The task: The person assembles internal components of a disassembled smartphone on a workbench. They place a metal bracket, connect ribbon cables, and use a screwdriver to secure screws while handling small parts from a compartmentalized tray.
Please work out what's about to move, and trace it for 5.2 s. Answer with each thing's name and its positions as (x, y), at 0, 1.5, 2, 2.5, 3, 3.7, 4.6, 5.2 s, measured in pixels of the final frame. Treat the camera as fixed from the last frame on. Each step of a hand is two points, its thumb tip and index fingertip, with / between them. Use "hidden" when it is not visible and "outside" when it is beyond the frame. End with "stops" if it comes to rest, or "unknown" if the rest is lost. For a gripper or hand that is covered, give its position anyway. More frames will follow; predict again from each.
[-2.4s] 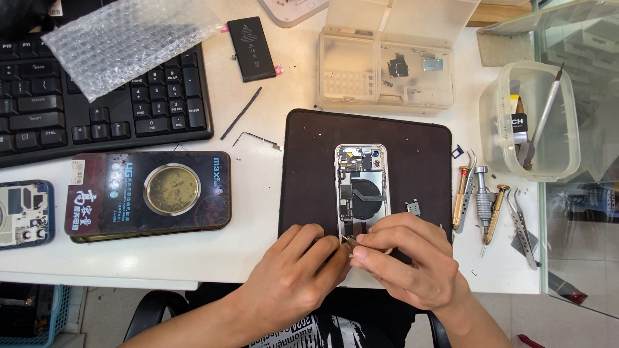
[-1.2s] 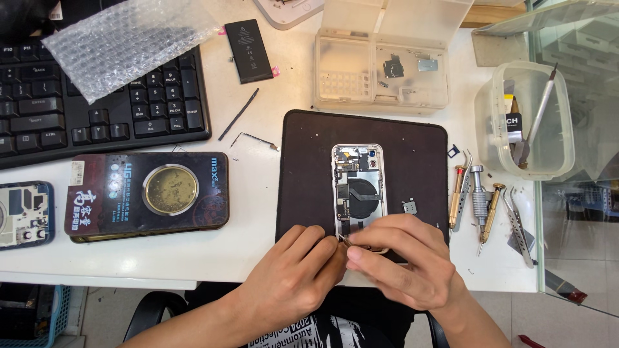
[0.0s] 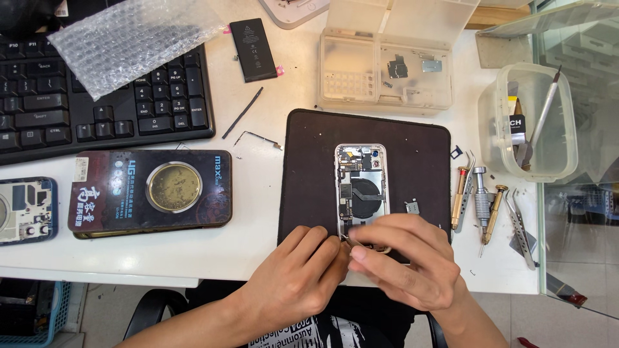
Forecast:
gold screwdriver with blue band: (372, 247) (493, 257) (446, 225) (439, 230) (436, 229) (380, 257) (373, 251) (372, 252)
small metal bracket: (412, 207) (412, 207) (412, 207) (401, 213) (403, 213) (356, 224) (346, 227) (346, 224)
left hand: (335, 267)/(340, 251) (343, 269)/(344, 247) (343, 259)/(343, 233) (330, 241)/(329, 224) (331, 243)/(329, 228) (331, 244)/(329, 225) (330, 247)/(333, 223) (319, 253)/(336, 223)
right hand: (350, 261)/(355, 247) (508, 254)/(579, 224) (415, 226)/(434, 204) (411, 220)/(421, 214) (407, 224)/(417, 214) (361, 237)/(365, 225) (355, 240)/(357, 223) (358, 242)/(357, 222)

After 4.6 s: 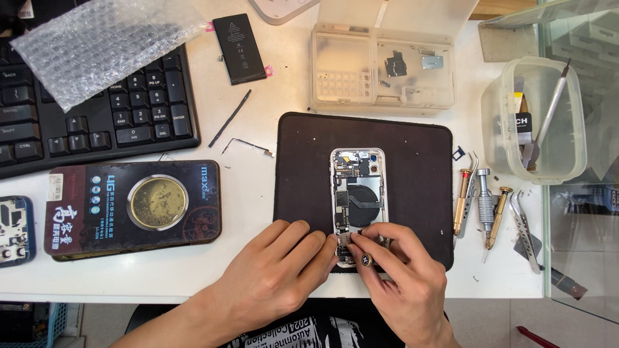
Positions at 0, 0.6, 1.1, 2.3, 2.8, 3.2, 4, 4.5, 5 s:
left hand: (328, 263)/(331, 237) (316, 268)/(334, 236) (313, 268)/(333, 234) stops
right hand: (355, 251)/(357, 234) (358, 253)/(357, 232) (361, 258)/(354, 233) (359, 251)/(354, 230) (352, 248)/(352, 230) (357, 246)/(349, 228) (350, 259)/(347, 231) stops

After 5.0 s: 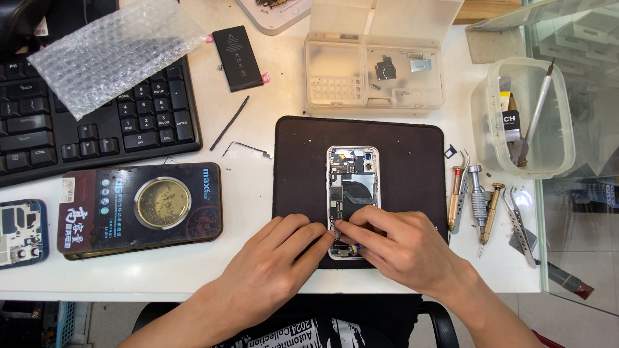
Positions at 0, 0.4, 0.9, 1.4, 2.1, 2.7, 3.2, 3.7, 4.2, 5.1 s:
right hand: (351, 241)/(339, 224) (344, 247)/(342, 224) (345, 238)/(339, 222) (360, 252)/(346, 229) (363, 249)/(346, 226) (359, 247)/(346, 225) (360, 252)/(344, 228) (363, 241)/(346, 218) (361, 243)/(343, 222) (366, 239)/(347, 224)

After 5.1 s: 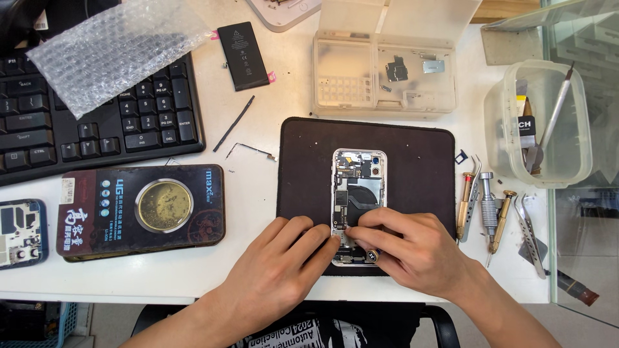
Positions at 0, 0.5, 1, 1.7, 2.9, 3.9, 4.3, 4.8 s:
gold screwdriver with blue band: (377, 256) (371, 255) (375, 254) (372, 254) (377, 255) (367, 249) (375, 249) (388, 248)
left hand: (317, 267)/(332, 237) (318, 266)/(331, 238) (318, 267)/(331, 237) (315, 267)/(329, 236) (317, 267)/(334, 236) (315, 268)/(331, 237) (317, 268)/(332, 237) (339, 259)/(334, 216)
right hand: (373, 247)/(354, 232) (367, 250)/(351, 230) (372, 247)/(352, 230) (369, 248)/(349, 229) (374, 252)/(356, 228) (365, 248)/(348, 228) (370, 243)/(351, 225) (379, 235)/(368, 214)

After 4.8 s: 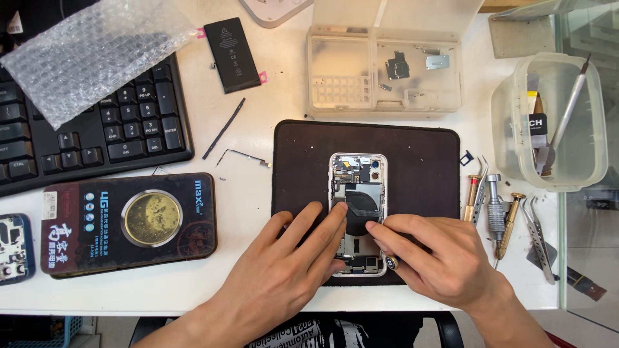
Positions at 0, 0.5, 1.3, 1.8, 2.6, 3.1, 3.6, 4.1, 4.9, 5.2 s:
opened white smartphone: (358, 215) (358, 215) (357, 219) (356, 223) (360, 225) (357, 225) (355, 228) (357, 233) stops
gold screwdriver with blue band: (396, 261) (413, 232) (432, 244) (440, 240) (439, 240) (440, 239) (440, 240) (448, 238) (446, 235) (457, 220)
left hand: (343, 272)/(338, 225) (347, 273)/(347, 221) (386, 290)/(345, 222) (387, 301)/(351, 212) (352, 250)/(348, 187) (335, 224)/(344, 199) (325, 220)/(350, 199) (321, 246)/(355, 201) (299, 244)/(344, 211) (223, 153)/(209, 137)
right hand: (386, 246)/(374, 224) (405, 222)/(398, 197) (414, 236)/(413, 207) (417, 228)/(419, 207) (421, 234)/(420, 206) (418, 232)/(418, 207) (419, 233)/(417, 207) (421, 224)/(426, 204) (422, 222)/(429, 199) (433, 207)/(442, 195)

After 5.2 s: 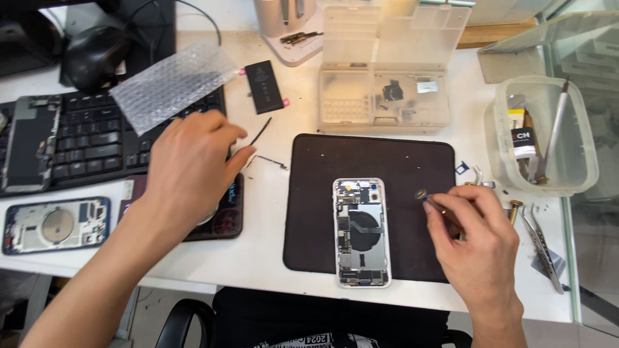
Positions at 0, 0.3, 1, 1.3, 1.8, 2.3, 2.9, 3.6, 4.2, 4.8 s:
opened white smartphone: (362, 233) (362, 233) (362, 233) (362, 233) (362, 233) (361, 238) (348, 244) (354, 240) stops
small metal bracket: (345, 260) (345, 260) (345, 260) (345, 260) (345, 260) (345, 260) (349, 273) (383, 257) stops
thin bent antenna cable: (268, 159) (268, 159) (274, 171) (299, 201) (348, 224) (395, 246) (409, 247) (356, 279) (342, 292) (352, 280)
left hand: (253, 155)/(244, 144) (263, 159)/(261, 151) (273, 183)/(278, 171) (284, 214)/(292, 204) (330, 241)/(336, 232) (332, 240)/(373, 204) (310, 241)/(371, 193) (340, 292)/(335, 277) (327, 281)/(328, 271) (315, 275)/(316, 241)
right hand: (430, 207)/(436, 195) (423, 208)/(430, 194) (443, 204)/(453, 191) (442, 203)/(452, 190) (398, 254)/(407, 223) (413, 256)/(416, 245) (438, 254)/(435, 246) (379, 285)/(375, 274) (351, 304)/(350, 287) (345, 291)/(351, 280)

